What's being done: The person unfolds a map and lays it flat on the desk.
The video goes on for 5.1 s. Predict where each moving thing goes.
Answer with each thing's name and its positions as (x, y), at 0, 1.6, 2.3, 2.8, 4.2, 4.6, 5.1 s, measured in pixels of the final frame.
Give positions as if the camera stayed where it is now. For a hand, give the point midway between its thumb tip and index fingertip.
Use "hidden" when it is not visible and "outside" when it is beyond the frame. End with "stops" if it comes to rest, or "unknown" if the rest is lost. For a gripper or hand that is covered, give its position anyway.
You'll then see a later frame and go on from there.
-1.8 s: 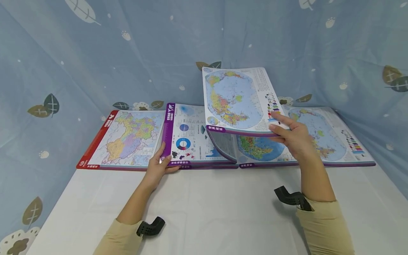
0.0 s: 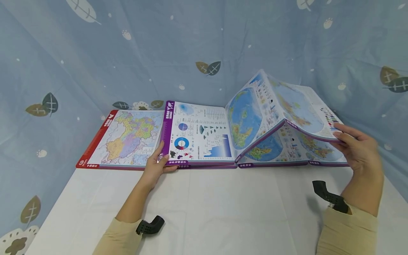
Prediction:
purple-edged folding world map: (252, 124) (260, 133) (258, 132) stops
left hand: (162, 149) (163, 149) (163, 150) (163, 151) (109, 135) (89, 137) (72, 145)
right hand: (337, 128) (355, 149) (361, 147) (362, 149) (339, 129) (331, 122) (317, 113)

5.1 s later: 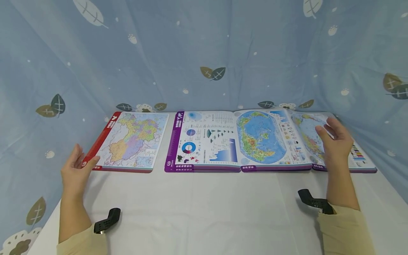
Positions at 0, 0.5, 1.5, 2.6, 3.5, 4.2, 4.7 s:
left hand: (81, 151) (78, 157) (80, 163) (80, 164) (76, 164) (81, 161) (91, 159)
right hand: (327, 121) (296, 121) (210, 141) (155, 155) (145, 155) (154, 150) (148, 153)

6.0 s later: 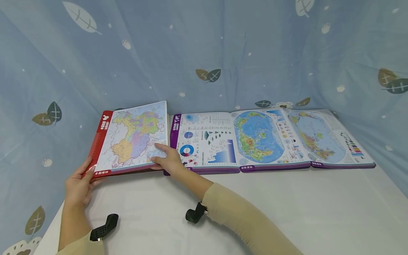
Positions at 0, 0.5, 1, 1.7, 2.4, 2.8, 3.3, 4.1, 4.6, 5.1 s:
red-edged folding China map: (132, 139) (142, 137) (149, 136) (165, 134) (182, 134) (192, 135) (199, 137) (202, 138) (204, 132) (208, 128)
left hand: (88, 161) (99, 157) (106, 155) (125, 152) (144, 154) (155, 155) (163, 155) stops
right hand: (149, 152) (161, 152) (167, 151) (185, 149) (202, 149) (212, 151) (220, 153) (222, 149) (226, 142) (234, 135)

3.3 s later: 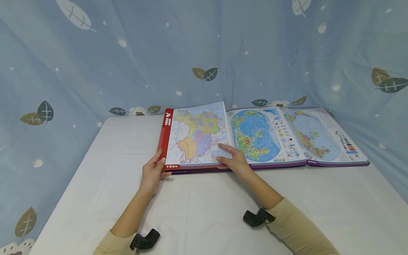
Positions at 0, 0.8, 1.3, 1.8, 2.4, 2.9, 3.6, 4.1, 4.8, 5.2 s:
red-edged folding China map: (196, 137) (199, 137) (201, 131) (205, 127) (211, 124) (218, 121) (226, 120) (234, 119) (243, 119) (249, 120)
right hand: (217, 152) (219, 148) (223, 142) (231, 134) (244, 126) (255, 122) (275, 119) (291, 115) (320, 110) (340, 113)

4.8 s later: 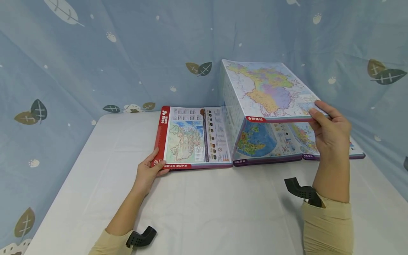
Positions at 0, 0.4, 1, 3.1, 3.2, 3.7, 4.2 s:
red-edged folding China map: (238, 115) (244, 116) (253, 120) (255, 135) stops
left hand: (159, 155) (159, 155) (158, 155) (159, 155) (159, 156) (159, 161) (158, 165)
right hand: (315, 104) (336, 106) (356, 115) (350, 148) (352, 146) (354, 144) unknown

